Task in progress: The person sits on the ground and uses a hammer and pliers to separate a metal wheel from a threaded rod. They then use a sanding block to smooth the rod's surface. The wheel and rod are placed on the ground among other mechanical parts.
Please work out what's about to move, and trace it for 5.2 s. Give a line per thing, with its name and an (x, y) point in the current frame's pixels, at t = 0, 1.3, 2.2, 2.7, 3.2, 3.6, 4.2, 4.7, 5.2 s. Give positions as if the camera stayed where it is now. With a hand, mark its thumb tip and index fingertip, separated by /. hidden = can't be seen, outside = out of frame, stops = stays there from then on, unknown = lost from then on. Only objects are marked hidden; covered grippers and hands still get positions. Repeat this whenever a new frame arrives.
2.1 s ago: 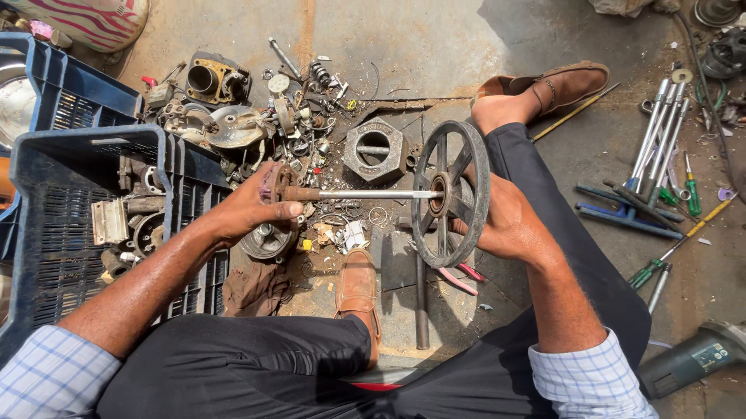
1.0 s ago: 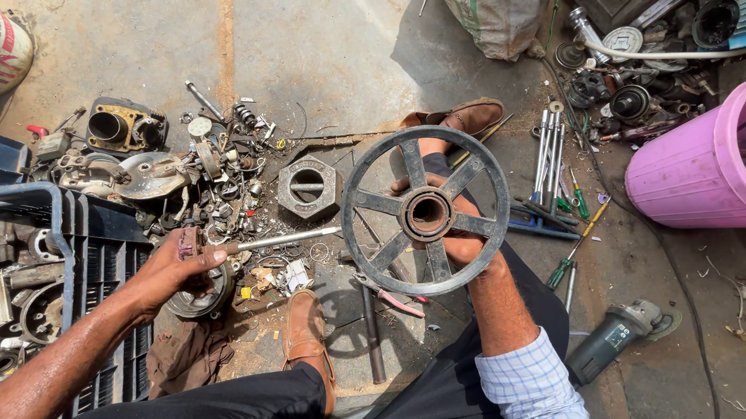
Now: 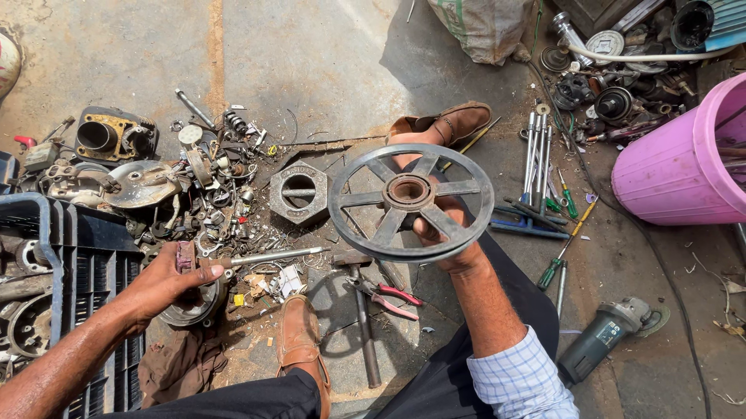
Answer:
spoked metal pulley wheel: (409, 199) (372, 200) (344, 262) (354, 267) (354, 240) (357, 228) (201, 140) (248, 106) (248, 106)
steel rod with maroon block end: (251, 258) (252, 276) (245, 305) (250, 309) (243, 313) (250, 311) (254, 303) (270, 290) (292, 277)
left hand: (220, 269)/(188, 253) (227, 288)/(191, 257) (226, 318)/(196, 268) (228, 320)/(205, 273) (227, 325)/(200, 277) (229, 323)/(202, 279) (234, 318)/(208, 273) (245, 299)/(213, 263) (271, 286)/(236, 244)
right hand: (415, 223)/(399, 195) (372, 212)/(384, 210) (362, 274)/(360, 239) (367, 271)/(370, 238) (365, 246)/(365, 215) (363, 234)/(374, 205) (254, 159)/(265, 117) (340, 283)/(335, 260) (325, 288)/(327, 279)

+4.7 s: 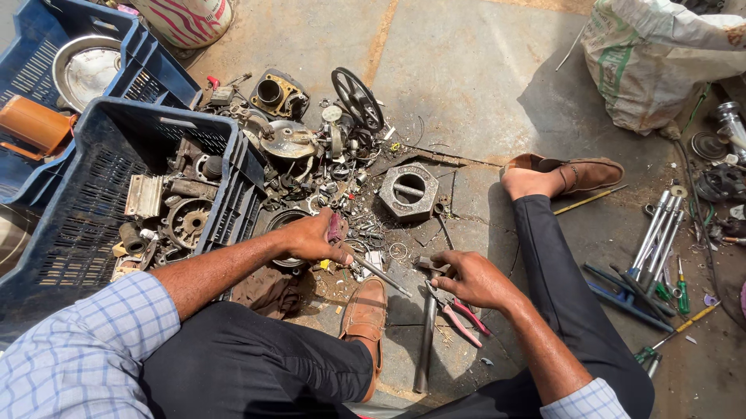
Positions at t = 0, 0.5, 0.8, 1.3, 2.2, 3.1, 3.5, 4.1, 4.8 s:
steel rod with maroon block end: (367, 264) (390, 260) (410, 253) (413, 251) (461, 255) (453, 243) (443, 232) (451, 237) (449, 243)
left hand: (349, 263)/(327, 224) (374, 260)/(350, 216) (392, 254)/(379, 206) (386, 249)/(378, 198) (385, 252)/(399, 217) (382, 244)/(394, 190) (389, 244)/(398, 180) (394, 246)/(402, 182) (382, 232)/(381, 204)
right hand: (433, 281)/(432, 260) (418, 280)/(418, 274) (432, 271)/(429, 271) (438, 271)/(440, 267) (577, 312)/(518, 264) (579, 296)/(505, 261) (512, 268)/(492, 250) (536, 261)/(498, 253) (559, 263)/(501, 258)

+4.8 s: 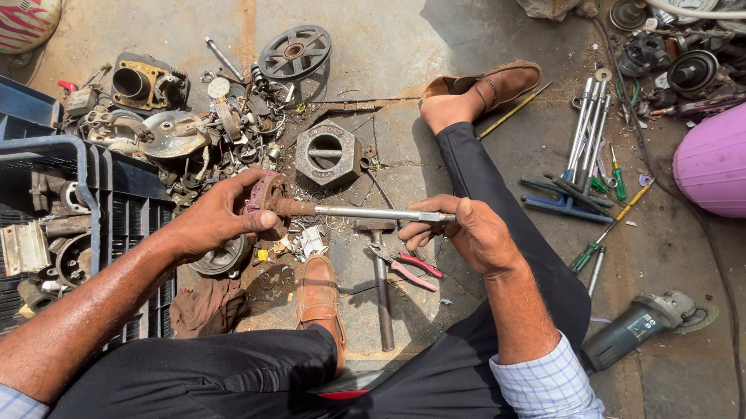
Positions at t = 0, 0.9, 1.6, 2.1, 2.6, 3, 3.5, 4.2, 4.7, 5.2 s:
steel rod with maroon block end: (352, 212) (345, 198) (358, 212) (344, 238) (334, 208) (335, 219) (338, 222) (342, 257) (338, 268) (339, 265)
left hand: (272, 221)/(277, 184) (282, 219)/(268, 152) (312, 224)/(283, 143) (348, 238)/(356, 218) (340, 217)/(343, 220) (347, 231)/(347, 211) (341, 236)/(345, 215) (326, 253)/(341, 237) stops
right hand: (464, 204)/(412, 211) (427, 210)/(428, 200) (373, 233)/(356, 228) (335, 275)/(329, 240) (356, 261)/(361, 241) (385, 232)/(407, 178) (388, 271)/(404, 184) (360, 317)/(373, 227) (359, 322)/(358, 240) (362, 317)/(362, 236)

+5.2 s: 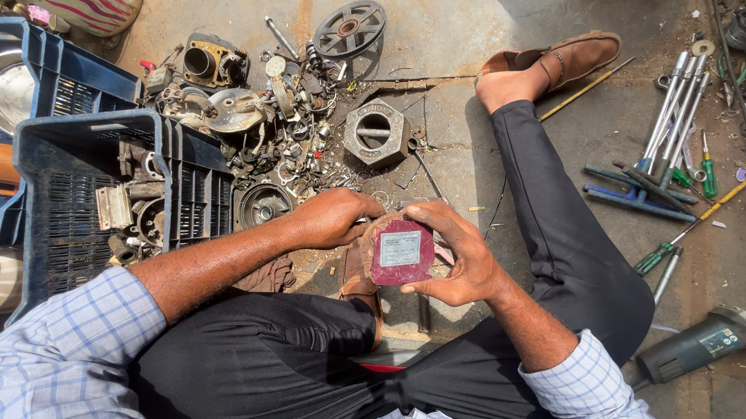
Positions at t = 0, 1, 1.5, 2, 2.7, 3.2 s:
steel rod with maroon block end: (382, 242) (389, 229) (390, 217) (374, 207) (392, 233) (392, 227)
left hand: (371, 232)/(383, 219) (369, 231)/(376, 217) (372, 227)/(372, 214) (363, 220)/(352, 214) (340, 222)/(341, 185) (324, 224)/(329, 189)
right hand: (402, 294)/(408, 213) (409, 281)/(423, 194) (412, 268)/(428, 178) (432, 228)/(428, 166) (413, 235)/(433, 213) (404, 265)/(405, 233)

